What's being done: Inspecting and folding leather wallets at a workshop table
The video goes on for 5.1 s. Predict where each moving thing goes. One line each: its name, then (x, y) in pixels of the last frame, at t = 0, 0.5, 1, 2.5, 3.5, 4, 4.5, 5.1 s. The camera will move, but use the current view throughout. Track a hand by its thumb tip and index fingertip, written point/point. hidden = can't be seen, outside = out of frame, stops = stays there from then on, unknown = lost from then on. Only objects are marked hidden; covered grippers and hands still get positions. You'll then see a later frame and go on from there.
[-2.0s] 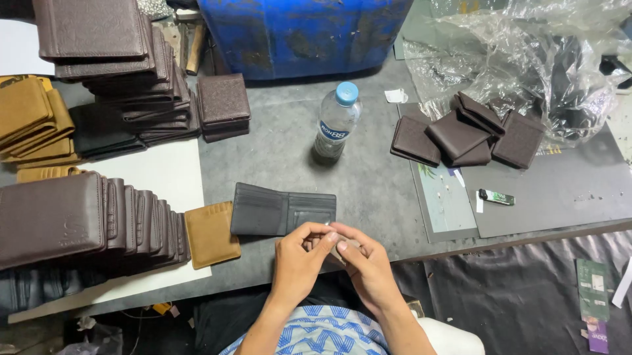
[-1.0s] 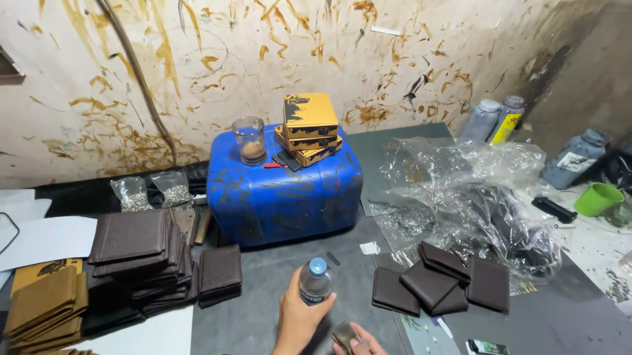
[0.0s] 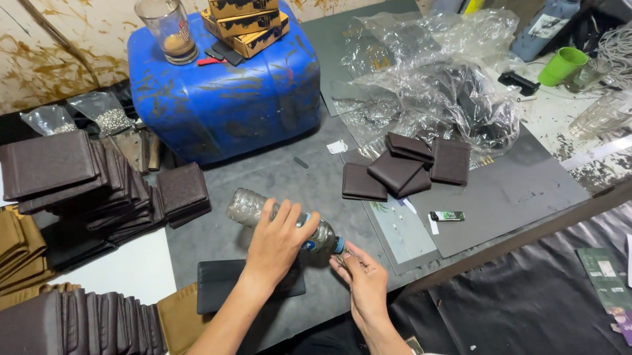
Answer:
black leather bifold wallet: (247, 283) (247, 283) (247, 283) (279, 277) (277, 274) (277, 272) stops
clear plastic bottle with blue cap: (284, 225) (285, 224) (296, 185) stops
small gray-brown wiping cloth: (345, 257) (343, 258) (343, 252) (310, 265) (290, 263) (291, 259) (275, 297) (267, 289)
left hand: (293, 222)/(311, 216) (289, 224)/(309, 217) (310, 200)/(292, 170) (298, 319)/(292, 290) (280, 303)/(276, 296) (272, 302)/(264, 286) (255, 309)/(263, 286) (258, 309)/(261, 284)
right hand: (345, 252)/(343, 242) (345, 252)/(343, 241) (349, 253)/(344, 242) (313, 264)/(308, 253) (302, 266)/(292, 258) (297, 268)/(290, 257) (287, 304)/(279, 293) (281, 288)/(271, 274)

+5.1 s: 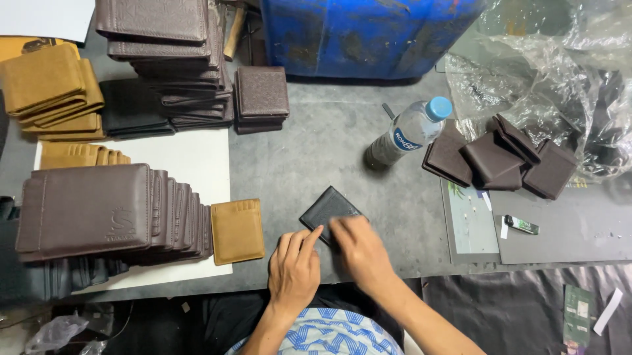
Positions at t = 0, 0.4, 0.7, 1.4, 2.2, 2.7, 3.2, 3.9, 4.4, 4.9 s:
small gray-brown wiping cloth: (325, 235) (321, 229) (329, 210) (360, 214) hidden hidden hidden (316, 230) (360, 218) (348, 228)
left hand: (309, 250)/(320, 227) (311, 248)/(311, 217) (311, 247)/(311, 216) (312, 247)/(312, 216) (312, 248)/(313, 217) (309, 246)/(312, 217) (307, 248)/(312, 216) (304, 250)/(311, 216) (327, 243)/(311, 217) (336, 245)/(311, 218)
right hand: (336, 237)/(333, 220) (332, 234)/(328, 221) (336, 218)/(329, 206) (374, 226)/(361, 211) (351, 240)/(342, 230) (326, 230)/(322, 220) (335, 213)/(326, 204) (318, 240)/(312, 230) (367, 231)/(360, 218) (351, 231)/(347, 217)

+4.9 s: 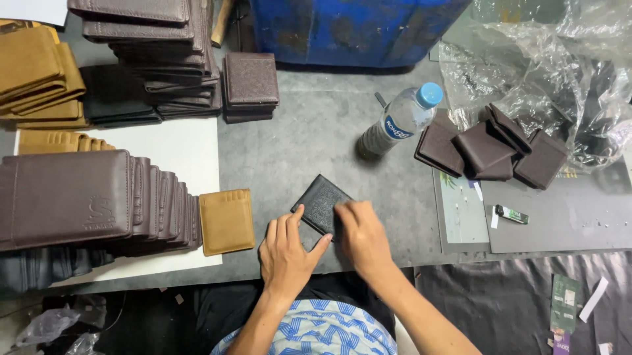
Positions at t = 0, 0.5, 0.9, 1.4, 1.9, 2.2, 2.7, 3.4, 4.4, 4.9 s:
clear plastic bottle with blue cap: (397, 123) (397, 123) (397, 123) (397, 123) (397, 123) (397, 123) (397, 123) (401, 122) (395, 181) (421, 115)
small gray-brown wiping cloth: (339, 218) (327, 228) (328, 246) (349, 208) (352, 217) (355, 209) (458, 146) (439, 94) (461, 193) (447, 84)
left hand: (327, 235)/(302, 207) (326, 237)/(301, 207) (313, 246)/(301, 209) (318, 233)/(309, 213) (311, 233)/(286, 198) (323, 229)/(306, 204) (304, 218)/(318, 191) (305, 222)/(313, 188) (317, 217)/(314, 191) (316, 218)/(314, 189)
right hand: (343, 221)/(338, 207) (337, 235)/(331, 223) (341, 255)/(330, 245) (356, 206)/(349, 199) (359, 217)/(358, 208) (361, 210)/(360, 203) (466, 151)/(458, 139) (433, 96)/(445, 84) (463, 194)/(458, 192) (448, 97)/(461, 77)

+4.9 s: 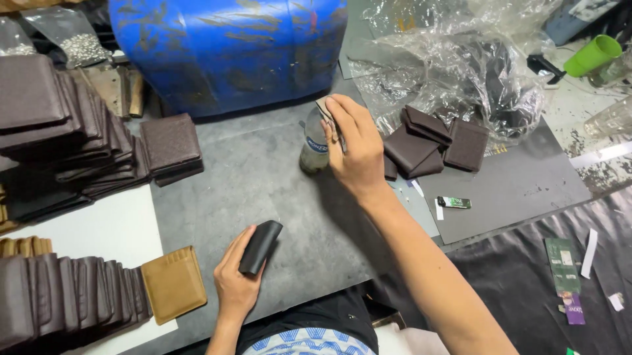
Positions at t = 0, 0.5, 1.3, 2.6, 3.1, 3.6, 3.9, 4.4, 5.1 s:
black leather bifold wallet: (260, 248) (246, 241) (259, 270) (253, 266) (265, 278) (266, 269) (270, 271) (256, 258) (269, 252)
small gray-brown wiping cloth: (325, 110) (315, 179) (261, 245) (244, 281) (274, 257) (272, 297) (278, 264) (292, 276) (307, 223)
left hand: (265, 255)/(253, 228) (259, 252)/(259, 249) (271, 275)/(259, 251) (250, 278)/(246, 253) (229, 293)/(258, 255) (237, 294)/(261, 252) (242, 292)/(267, 252) (242, 293)/(243, 246) (279, 282)/(241, 251)
right hand: (331, 121)/(333, 102) (328, 187)/(322, 175) (271, 273)/(260, 254) (267, 310)/(250, 273) (288, 285)/(273, 266) (288, 307)/(273, 294) (293, 289)/(277, 272) (297, 284)/(284, 273) (303, 226)/(302, 217)

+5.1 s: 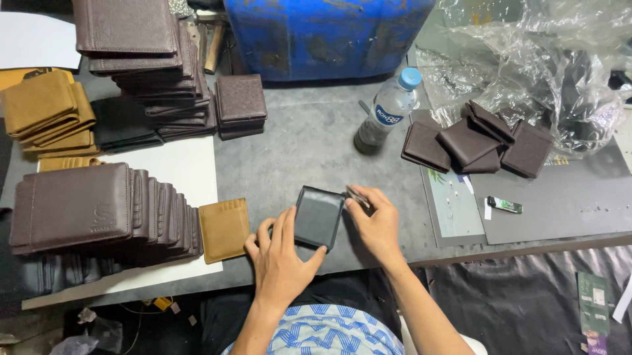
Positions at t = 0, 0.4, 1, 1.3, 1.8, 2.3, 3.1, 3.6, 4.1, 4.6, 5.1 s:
black leather bifold wallet: (318, 217) (320, 212) (320, 211) (320, 214) (320, 215) (320, 211) (320, 210) (315, 215) (318, 205) (315, 205) (317, 210)
small gray-brown wiping cloth: (355, 197) (327, 227) (327, 239) (334, 230) (333, 240) (318, 238) (306, 239) hidden hidden hidden (305, 239)
left hand: (323, 246)/(292, 210) (321, 244)/(299, 212) (316, 240)/(299, 212) (316, 241)/(300, 213) (316, 241)/(299, 213) (314, 243)/(299, 212) (312, 243)/(299, 212) (316, 245)/(299, 213) (313, 246)/(295, 215) (311, 245)/(292, 212) (308, 241)/(294, 215)
right hand: (351, 199)/(351, 190) (326, 244)/(322, 226) (336, 249)/(327, 234) (347, 240)/(333, 228) (344, 250)/(333, 236) (324, 248)/(319, 232) (317, 241)/(308, 225) (322, 205)/(314, 190) (308, 224)/(301, 219) (306, 226)/(298, 221) (319, 246)/(308, 241)

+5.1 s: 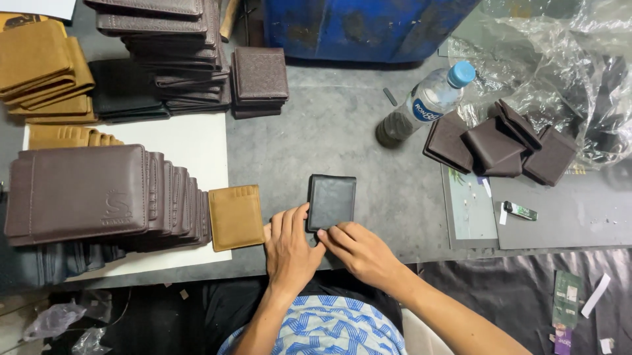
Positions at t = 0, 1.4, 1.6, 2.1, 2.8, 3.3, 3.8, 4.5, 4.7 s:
black leather bifold wallet: (332, 203) (336, 196) (340, 206) (339, 211) (343, 218) (344, 216) (336, 214) (331, 216) (329, 208)
small gray-brown wiping cloth: (320, 234) (382, 243) (385, 240) (363, 223) (332, 227) (335, 223) (331, 213) (326, 237) hidden
left hand: (320, 234)/(308, 207) (334, 218)/(338, 189) (328, 190)/(323, 182) (301, 192)/(292, 177) (308, 202)/(307, 196) (307, 207)/(303, 197) (307, 205)/(305, 198) (289, 210)/(286, 202) (288, 216)/(279, 211)
right hand: (334, 243)/(322, 235) (388, 249)/(378, 238) (390, 247)/(384, 235) (368, 237)/(364, 220) (338, 243)/(328, 229) (341, 239)/(332, 223) (338, 229)/(326, 218) (331, 252)/(329, 253) (359, 250)/(351, 242)

